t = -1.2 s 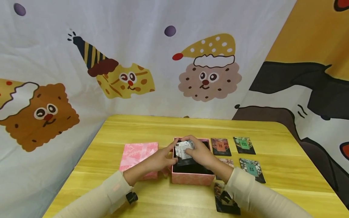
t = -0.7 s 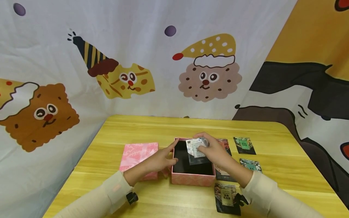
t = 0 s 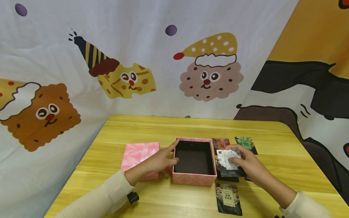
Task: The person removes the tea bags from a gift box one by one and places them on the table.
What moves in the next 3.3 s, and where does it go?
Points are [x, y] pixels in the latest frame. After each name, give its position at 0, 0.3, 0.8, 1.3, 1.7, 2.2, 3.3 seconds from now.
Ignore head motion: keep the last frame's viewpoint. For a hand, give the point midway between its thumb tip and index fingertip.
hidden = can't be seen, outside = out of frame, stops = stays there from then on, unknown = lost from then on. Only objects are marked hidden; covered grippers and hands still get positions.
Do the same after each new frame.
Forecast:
white and black tea bag packet: [231, 163] [241, 171] [252, 185] [254, 191] [255, 193] stops
right hand: [228, 154] [237, 162] [247, 174] [249, 180] [250, 184] [251, 186] [243, 172]

